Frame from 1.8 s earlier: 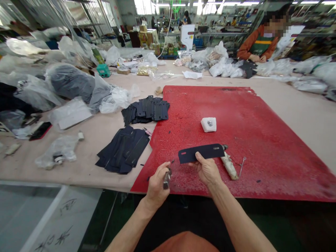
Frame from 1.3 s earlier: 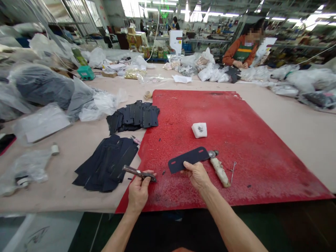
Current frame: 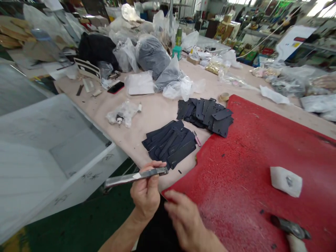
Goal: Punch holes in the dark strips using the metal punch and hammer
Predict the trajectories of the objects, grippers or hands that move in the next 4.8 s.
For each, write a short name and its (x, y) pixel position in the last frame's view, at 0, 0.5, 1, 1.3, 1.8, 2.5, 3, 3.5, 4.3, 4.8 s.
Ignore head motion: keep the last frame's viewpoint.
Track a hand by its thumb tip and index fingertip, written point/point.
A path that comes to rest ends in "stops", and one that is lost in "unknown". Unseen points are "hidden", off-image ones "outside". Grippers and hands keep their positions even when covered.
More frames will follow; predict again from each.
metal punch: (136, 177) (139, 182) (168, 178) (208, 187) (209, 188) (218, 191) (242, 187) (243, 186) (195, 188) (144, 203)
dark strip: hidden (181, 150) (240, 204) (236, 217) (226, 212) (236, 217) (233, 216) (233, 225) stops
left hand: (157, 175)/(160, 170) (151, 183)/(153, 177) (186, 186)/(187, 179) (220, 200)/(220, 194) (222, 201)/(220, 195) (230, 205)/(230, 200) (248, 199)/(252, 197) (249, 197)/(251, 196) (203, 189)/(204, 190) (151, 197)/(153, 201)
right hand: (177, 205)/(169, 190) (182, 158)/(180, 157) (250, 197)/(254, 189) (250, 217)/(252, 203) (244, 235)/(248, 213) (240, 221)/(249, 215) (240, 224)/(246, 210) (242, 225)/(248, 212) outside unknown

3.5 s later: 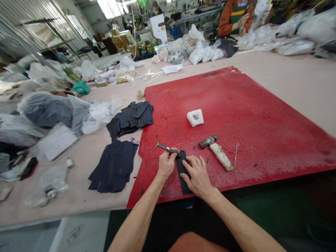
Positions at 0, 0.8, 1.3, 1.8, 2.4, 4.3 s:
metal punch: (169, 150) (122, 190) (95, 243) outside outside outside
thin metal pin: (236, 154) (237, 156) (198, 174) (118, 211) outside hidden
left hand: (175, 153)/(178, 151) (131, 183)/(132, 183) (102, 231)/(100, 233) outside outside outside
right hand: (183, 174)/(182, 162) (237, 152)/(240, 154) unknown

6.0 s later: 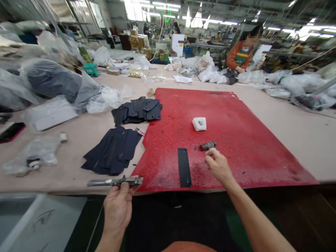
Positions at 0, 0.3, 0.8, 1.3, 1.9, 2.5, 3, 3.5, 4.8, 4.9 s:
metal punch: (116, 182) (158, 153) (175, 144) (179, 146) (191, 139) (209, 118) (208, 109) (203, 115) (232, 134) (232, 134)
thin metal pin: (208, 157) (226, 150) (222, 152) stops
left hand: (131, 180)/(130, 180) (168, 157)/(167, 156) (180, 148)/(182, 147) (182, 149)/(185, 148) (190, 146)/(193, 147) (188, 149)/(189, 144) (186, 157)/(189, 152) (186, 157)/(189, 152) (198, 120)/(199, 122) (198, 120)/(199, 122)
right hand: (206, 157)/(205, 158) (231, 150)/(231, 148) (183, 175)/(185, 158) (184, 174)/(185, 157) (199, 146)/(197, 142) (208, 116)/(210, 118) (205, 109)/(206, 112) (204, 112)/(205, 115) (231, 131)/(227, 134) (231, 131)/(227, 134)

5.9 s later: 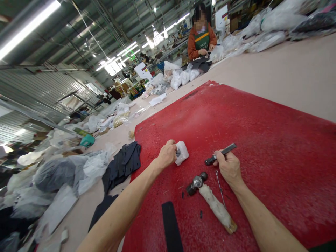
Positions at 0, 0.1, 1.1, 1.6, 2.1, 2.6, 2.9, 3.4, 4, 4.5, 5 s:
metal punch: (220, 154) (221, 153) (223, 155) (200, 183) (178, 227) outside outside (144, 245) (148, 213) (152, 210) (154, 211)
left hand: (174, 151)/(176, 153) (173, 151)/(175, 152) outside unknown
right hand: (217, 151)/(215, 155) (217, 151)/(215, 155) (218, 154)/(217, 158) (202, 173)/(210, 177) unknown

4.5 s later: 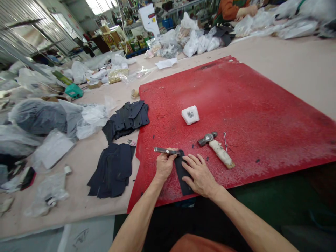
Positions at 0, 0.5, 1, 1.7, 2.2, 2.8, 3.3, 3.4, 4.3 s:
metal punch: (167, 151) (170, 152) (176, 150) (176, 148) (178, 150) (179, 150) (179, 149) (180, 149) (176, 149)
hammer with white wrapped handle: (218, 150) (218, 150) (218, 150) (216, 148) (215, 155) (190, 145) outside (255, 55) (209, 142)
left hand: (176, 154)/(176, 151) (177, 154)/(179, 152) (179, 154)/(182, 152) (180, 155)/(182, 153) (180, 156)/(182, 155) (180, 156)/(182, 156) (180, 156)/(181, 156) (180, 156)/(181, 156) (179, 154)/(181, 152)
right hand: (185, 177)/(181, 164) (185, 177)/(181, 163) (186, 177)/(182, 163) (217, 156)/(221, 147) (209, 156)/(211, 154) (202, 160)/(183, 138) (212, 144)/(203, 88) unknown

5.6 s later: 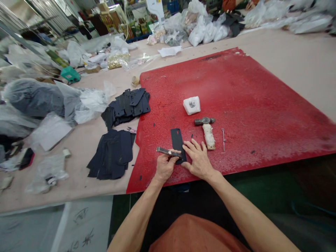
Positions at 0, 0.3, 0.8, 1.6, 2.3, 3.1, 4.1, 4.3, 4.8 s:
metal punch: (169, 152) (169, 152) (171, 156) (171, 155) (175, 152) (182, 153) (182, 153) (181, 154) (177, 153)
hammer with white wrapped handle: (208, 133) (208, 133) (208, 133) (208, 133) (208, 131) (228, 117) (210, 153) (204, 160) (211, 138)
left hand: (177, 157)/(179, 153) (177, 156)/(179, 152) (178, 157)/(181, 154) (178, 156)/(180, 153) (180, 157)/(183, 154) (180, 159)/(182, 160) (180, 158)/(183, 158) stops
right hand: (183, 163)/(183, 147) (182, 160)/(182, 145) (182, 160)/(183, 145) (183, 160)/(183, 145) (206, 141)/(212, 133) (221, 140)/(232, 108) (229, 189)/(207, 161) (217, 183)/(203, 160) (199, 150)/(196, 142)

